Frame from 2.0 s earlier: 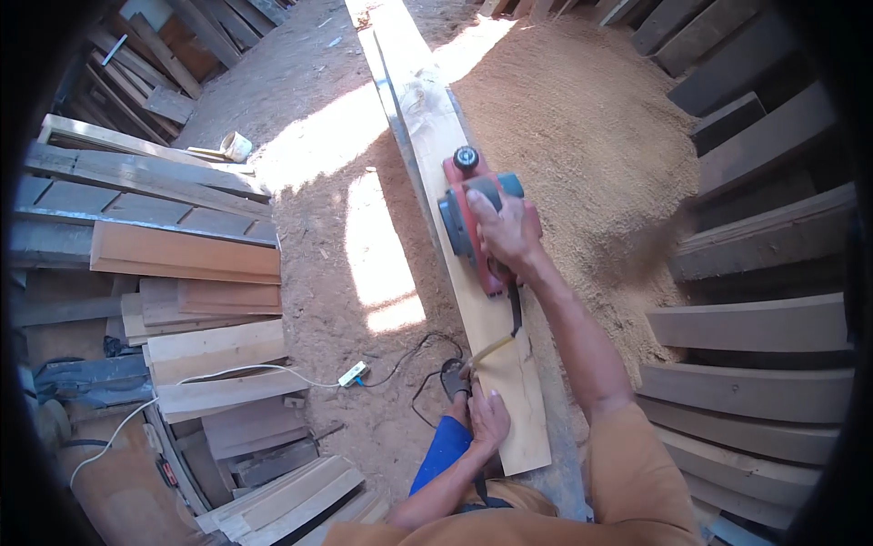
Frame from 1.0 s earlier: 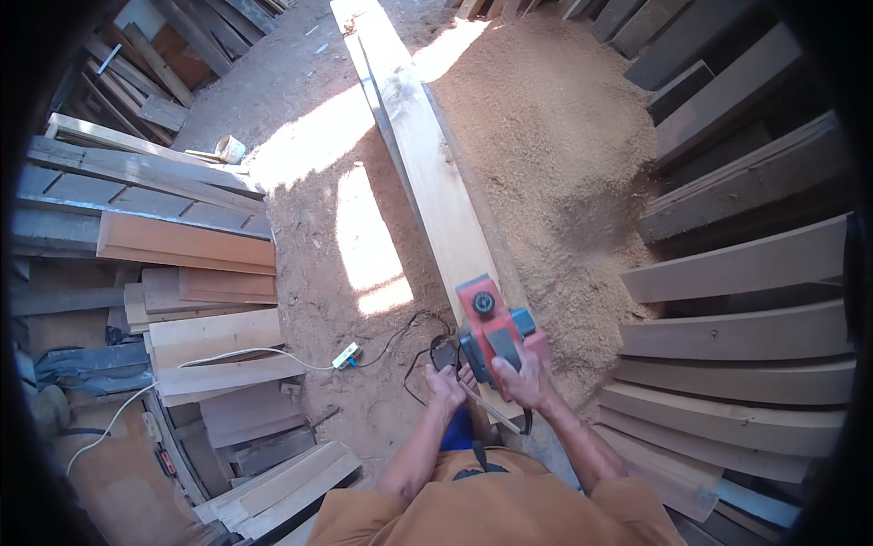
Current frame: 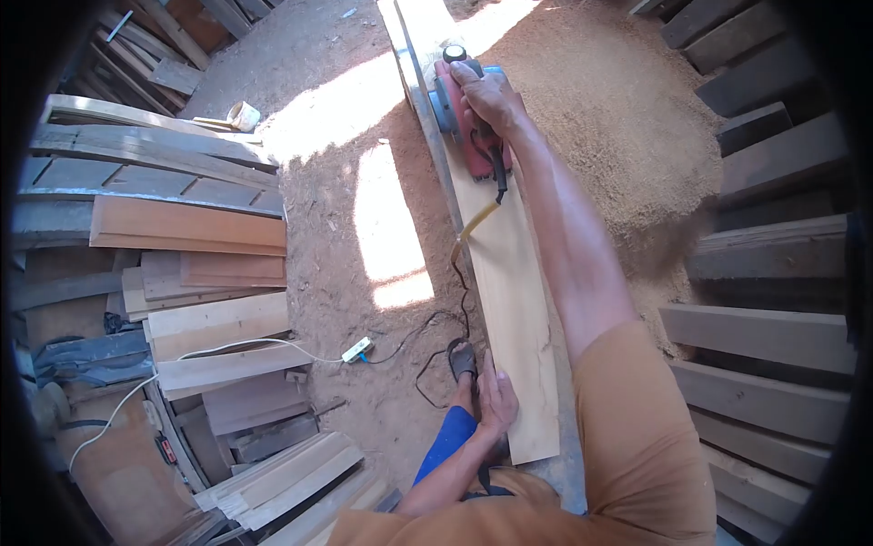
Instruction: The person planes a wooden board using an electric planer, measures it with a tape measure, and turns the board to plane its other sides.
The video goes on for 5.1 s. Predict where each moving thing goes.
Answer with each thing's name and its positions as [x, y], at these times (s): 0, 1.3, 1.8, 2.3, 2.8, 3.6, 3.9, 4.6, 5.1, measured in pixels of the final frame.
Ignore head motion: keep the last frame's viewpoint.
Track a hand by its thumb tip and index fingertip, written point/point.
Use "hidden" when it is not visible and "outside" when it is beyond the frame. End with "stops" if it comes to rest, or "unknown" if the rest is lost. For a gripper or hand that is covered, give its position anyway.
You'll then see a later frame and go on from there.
red and teal electric planer: [468, 112] [556, 339] [550, 383] [531, 479] [522, 335] [504, 365] [456, 182] [539, 419] [544, 438]
long pale wooden board: [494, 225] [549, 334] [549, 334] [546, 387] [509, 294] stops
left hand: [502, 372]/[487, 351] [438, 409]/[462, 409] [455, 422]/[462, 419] [480, 421]/[508, 422] [478, 416]/[503, 418] [496, 448]/[505, 437] [475, 407]/[482, 398] [464, 459]/[462, 455] [464, 456]/[464, 449]
right hand: [452, 61]/[464, 99] [548, 344]/[560, 310] [544, 390]/[536, 385] [526, 508]/[531, 485] [507, 337]/[530, 282] [491, 379]/[496, 360] [440, 148]/[450, 186] [534, 439]/[540, 403] [537, 459]/[536, 436]

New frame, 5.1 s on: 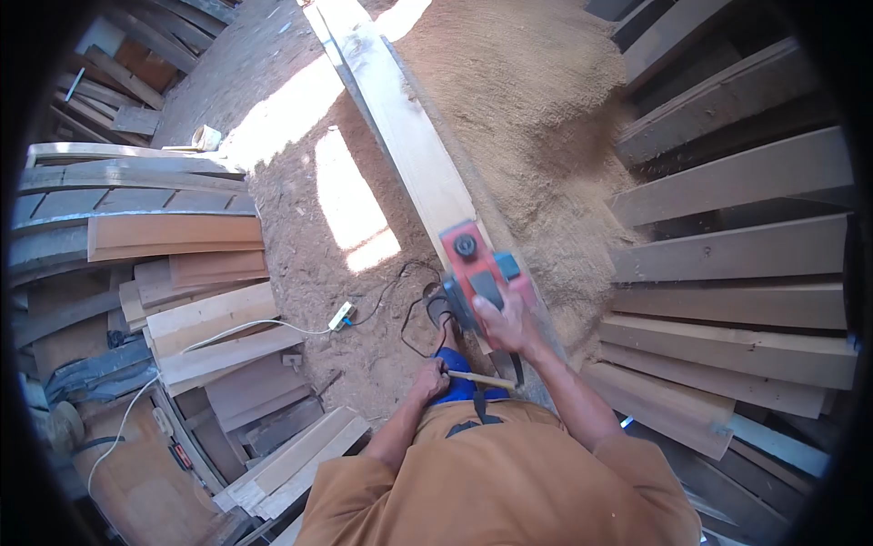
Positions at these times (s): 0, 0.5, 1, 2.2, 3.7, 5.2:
red and teal electric planer: [483, 284] [413, 130] [518, 328] [458, 209] [572, 313] [524, 327]
long pale wooden board: [430, 171] [430, 171] [455, 203] [412, 148] [415, 196] [296, 167]
left hand: [446, 374]/[445, 368] [430, 329]/[427, 328] [454, 302]/[450, 286] [450, 297]/[456, 287] [454, 336]/[462, 320] [228, 397]/[247, 339]
right hand: [479, 301]/[479, 289] [390, 100]/[406, 129] [525, 358]/[526, 331] [451, 207]/[455, 199] [574, 329]/[577, 311] [538, 353]/[560, 327]

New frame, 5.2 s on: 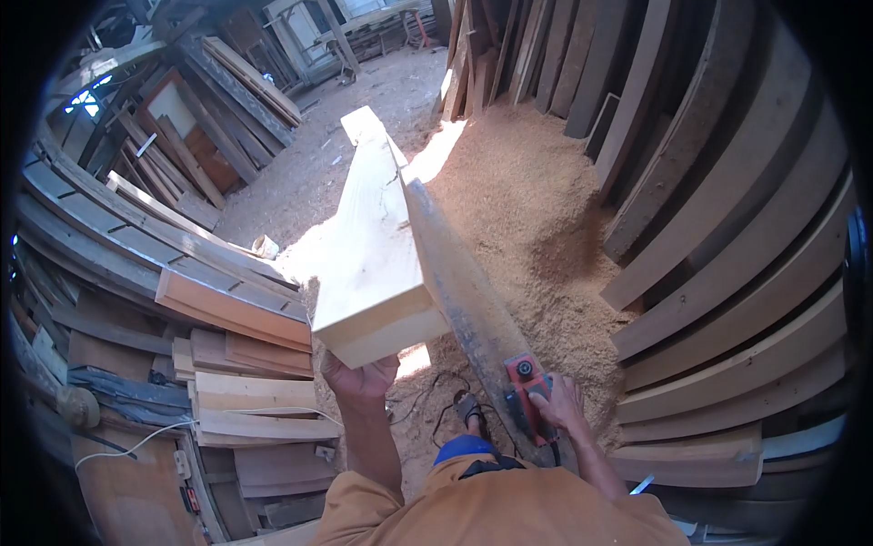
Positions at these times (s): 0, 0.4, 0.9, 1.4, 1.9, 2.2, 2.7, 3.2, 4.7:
long pale wooden board: [372, 246] [440, 277] [439, 293] [431, 294] [430, 288] [428, 282] [417, 266] [442, 299] [437, 312]
left hand: [318, 337]/[344, 302] [478, 377]/[496, 373] [471, 395]/[496, 397] [454, 361]/[467, 355] [442, 324]/[442, 328] [443, 326]/[444, 327] [460, 347]/[450, 338] [472, 356]/[450, 348] [502, 406]/[473, 393]
right hand: [532, 396]/[551, 378] [509, 358]/[494, 362] [491, 403]/[509, 386] [482, 415]/[508, 395] [479, 414]/[505, 394] [482, 415]/[505, 395] [485, 406]/[506, 389] [529, 404]/[545, 391] [530, 400]/[543, 391]

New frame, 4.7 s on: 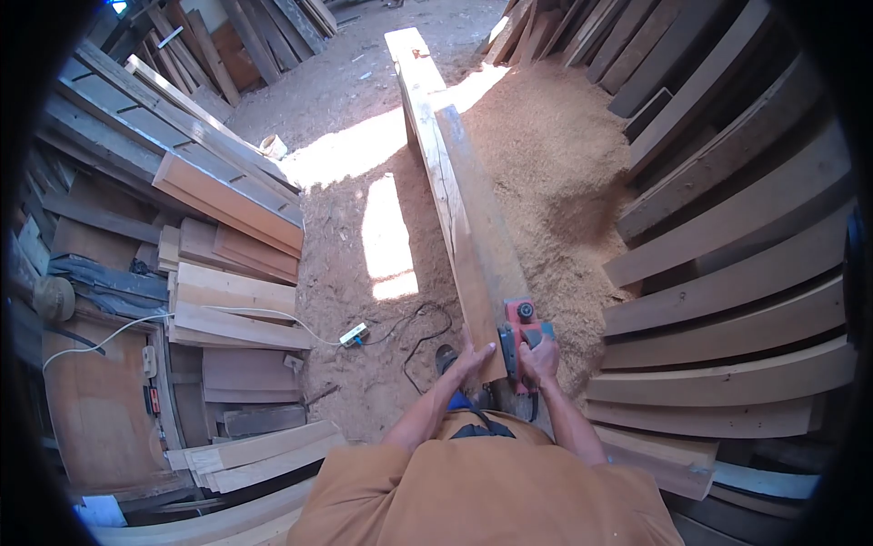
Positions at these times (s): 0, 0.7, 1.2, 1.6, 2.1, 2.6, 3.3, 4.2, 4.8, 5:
long pale wooden board: [454, 232] [456, 231] [456, 228] [454, 225] [443, 229] [431, 227] [395, 229] [394, 223] stops
left hand: [493, 344]/[465, 325] [494, 346]/[463, 323] [495, 348]/[465, 324] [494, 347]/[471, 321] [476, 355]/[466, 336] [448, 361]/[448, 341] [366, 355]/[383, 348] [370, 349]/[395, 341] [370, 349]/[397, 343] [376, 342]/[401, 339]

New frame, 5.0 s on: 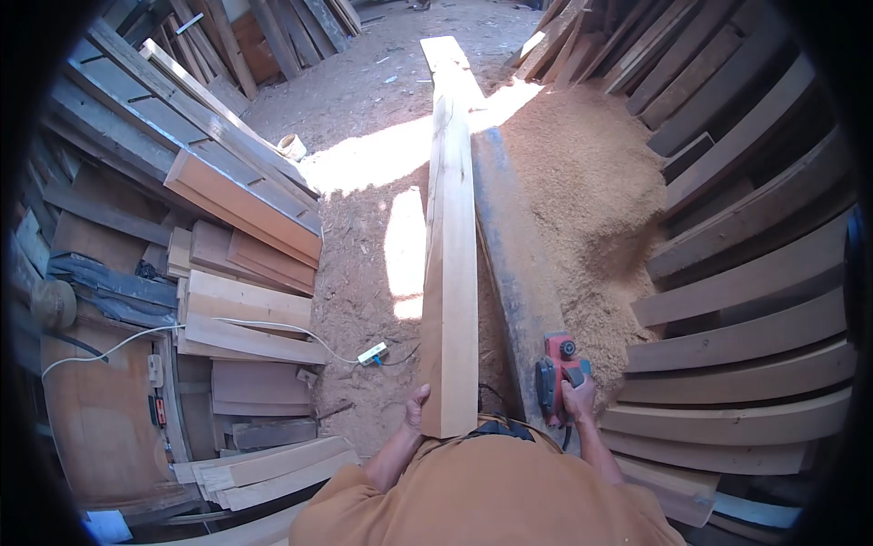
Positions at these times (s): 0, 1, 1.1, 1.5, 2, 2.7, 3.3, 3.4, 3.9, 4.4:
long pale wooden board: [452, 259] [464, 257] [465, 258] [472, 250] [491, 255] [502, 258] [503, 245] stops
left hand: [424, 387]/[448, 382] [452, 380]/[472, 376] [454, 381]/[473, 376] [464, 382]/[483, 375] [498, 378]/[508, 377] [518, 371]/[512, 354] [501, 281]/[496, 285] [501, 282]/[496, 284] [475, 295]/[469, 299] [500, 273]/[493, 274]
right hand: [566, 382]/[571, 373] [567, 383]/[579, 373] [569, 381]/[591, 366] [493, 382]/[497, 367] [514, 380]/[510, 364] [507, 408]/[536, 389] stops

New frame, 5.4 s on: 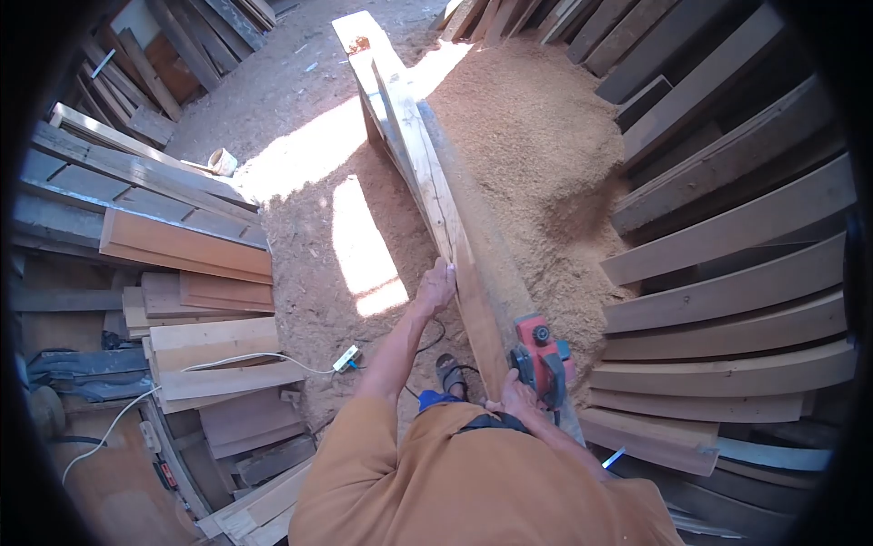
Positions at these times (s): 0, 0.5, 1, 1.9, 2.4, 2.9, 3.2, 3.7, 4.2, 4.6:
long pale wooden board: [450, 236] [450, 237] [451, 244] [455, 252] [453, 253] [458, 261] [460, 269] [460, 276] [452, 296] [432, 300]
yellow tape measure: [611, 460] [611, 460] [611, 460] [611, 460] [611, 460] [611, 460] [611, 460] [594, 477] [577, 474] [595, 437]
left hand: [453, 266]/[444, 268] [451, 266]/[443, 267] [487, 362]/[474, 338] [472, 330]/[460, 304] [475, 356]/[482, 357] [485, 366]/[480, 355] [491, 374]/[471, 353] [493, 384]/[495, 371] [478, 400]/[485, 390] [455, 409]/[465, 396]
right hand: [490, 405]/[515, 382] [491, 404]/[516, 381] [490, 405]/[515, 381] [491, 406]/[517, 377] [491, 407]/[515, 379] [493, 408]/[517, 381] [571, 384]/[573, 379] [564, 469]/[584, 457] [566, 468]/[581, 458] [584, 444]/[589, 435]

